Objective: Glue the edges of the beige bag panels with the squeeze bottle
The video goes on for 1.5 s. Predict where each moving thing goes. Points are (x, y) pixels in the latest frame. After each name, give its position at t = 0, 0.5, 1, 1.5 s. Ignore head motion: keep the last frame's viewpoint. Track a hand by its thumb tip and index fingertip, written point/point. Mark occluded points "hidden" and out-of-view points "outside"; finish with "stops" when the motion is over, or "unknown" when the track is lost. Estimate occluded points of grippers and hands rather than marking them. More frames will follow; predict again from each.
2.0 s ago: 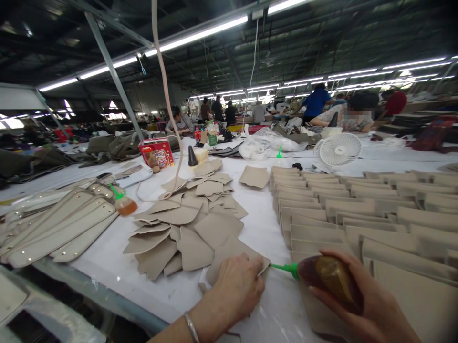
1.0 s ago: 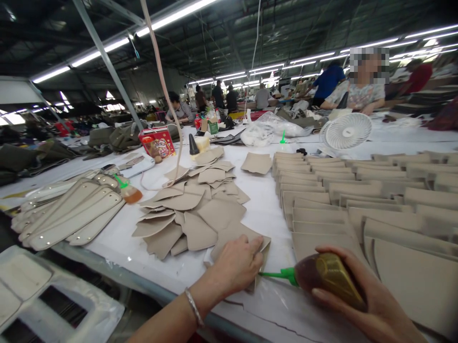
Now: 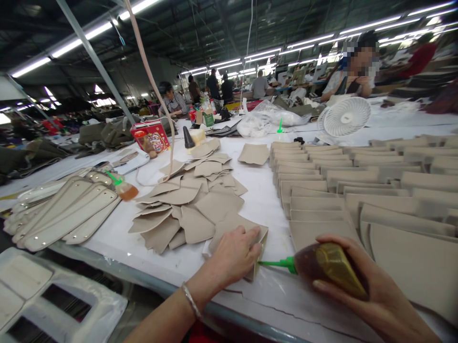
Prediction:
amber glue squeeze bottle with green nozzle: (327, 269) (325, 276) (325, 256) (324, 251)
right hand: (315, 281)/(318, 247) (313, 278)/(317, 248) (312, 260)/(318, 232) (311, 251)/(318, 225)

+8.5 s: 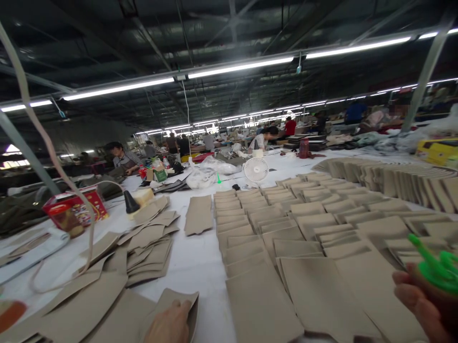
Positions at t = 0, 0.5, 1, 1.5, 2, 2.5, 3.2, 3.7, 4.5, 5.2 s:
amber glue squeeze bottle with green nozzle: hidden hidden hidden (217, 290) (220, 289) (223, 299) (221, 325) (221, 333) (220, 336) (221, 289)
beige bag panel: (174, 311) (160, 321) (156, 332) (154, 329) (156, 327) (156, 326) (154, 331) stops
left hand: (170, 323)/(187, 313) (175, 320)/(187, 295) (174, 323)/(190, 303) (172, 323)/(190, 304) (173, 324)/(187, 315) (170, 331)/(189, 309) (172, 330)/(187, 307) (173, 331)/(187, 309) (173, 333)/(185, 309) (173, 329)/(188, 307)

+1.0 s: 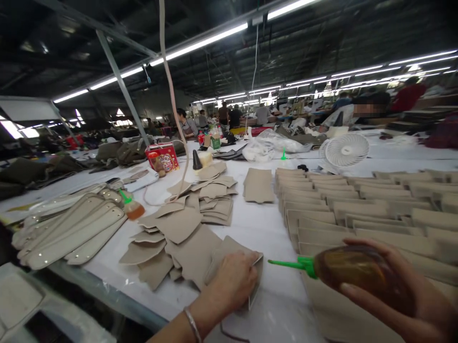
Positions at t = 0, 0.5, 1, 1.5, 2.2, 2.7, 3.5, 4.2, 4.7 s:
amber glue squeeze bottle with green nozzle: hidden (310, 262) (311, 262) (312, 273) (311, 294) (313, 301) (313, 303) (311, 263) (312, 270)

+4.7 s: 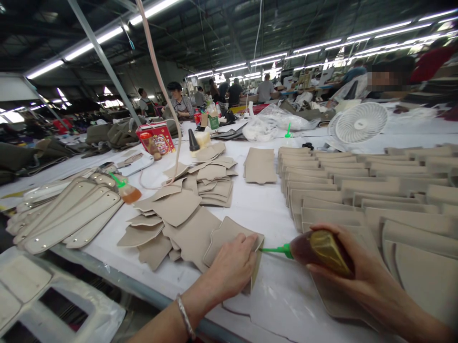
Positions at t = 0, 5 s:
beige bag panel: (234, 245) (261, 168)
beige bag panel: (195, 235) (228, 250)
left hand: (253, 250)/(262, 240) (240, 254)/(249, 256)

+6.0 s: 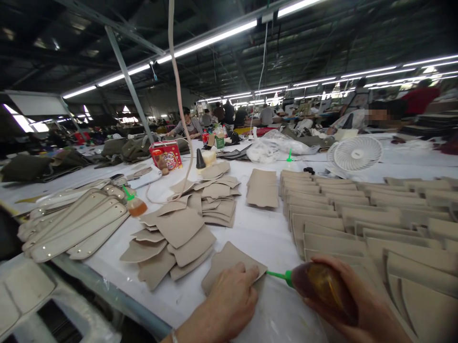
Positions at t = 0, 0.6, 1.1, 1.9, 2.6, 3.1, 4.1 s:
amber glue squeeze bottle with green nozzle: (321, 290) (323, 283) (322, 292) (324, 289) (323, 303) (323, 328) (323, 310)
left hand: (249, 287)/(260, 280) (251, 288)/(261, 278) (251, 290)/(262, 280) (251, 291)/(261, 277) (250, 289)/(259, 272) stops
right hand: (308, 292)/(313, 261) (311, 290)/(316, 261) (310, 294)/(315, 265) (312, 294)/(316, 265) (312, 316)/(312, 279) (312, 328)/(311, 286) (311, 313)/(312, 276)

